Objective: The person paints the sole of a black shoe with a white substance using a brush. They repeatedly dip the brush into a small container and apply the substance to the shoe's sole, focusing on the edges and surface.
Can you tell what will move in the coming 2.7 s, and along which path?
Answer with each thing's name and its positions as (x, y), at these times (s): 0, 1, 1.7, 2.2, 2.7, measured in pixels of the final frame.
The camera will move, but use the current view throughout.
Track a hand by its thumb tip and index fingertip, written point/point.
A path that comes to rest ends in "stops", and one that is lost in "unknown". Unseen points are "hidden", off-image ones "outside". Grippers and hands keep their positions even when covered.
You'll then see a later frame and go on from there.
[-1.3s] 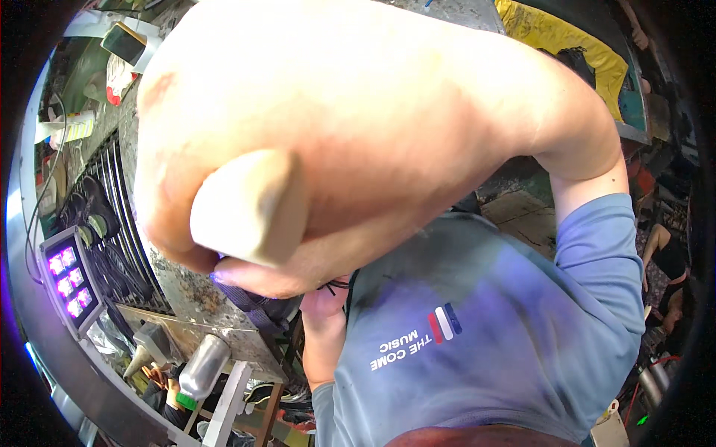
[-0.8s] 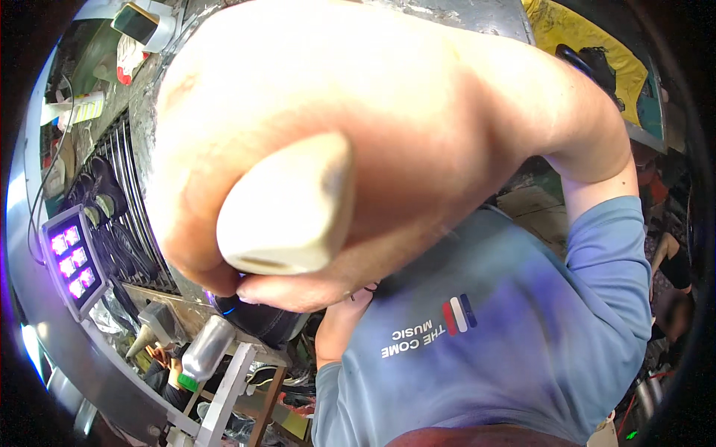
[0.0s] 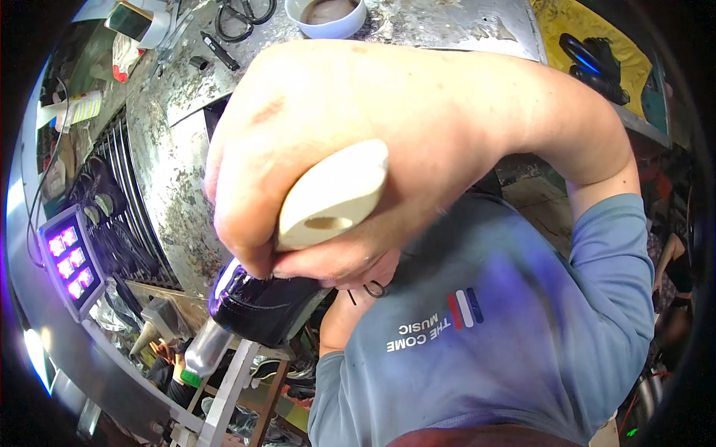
paintbrush with cream handle: (328, 201) (326, 88) (387, 28) (412, 1) (390, 3)
black ankle boot: (263, 302) (280, 253) (167, 234) (109, 161) (116, 163)
left hand: (321, 223)/(334, 213) (303, 253)/(327, 218) (167, 244)/(148, 243) (119, 178)/(113, 186) (120, 184)/(105, 192)
right hand: (313, 271)/(275, 250) (313, 150)/(307, 128) (390, 54)/(365, 33) (408, 15)/(400, 3) (387, 24)/(375, 6)

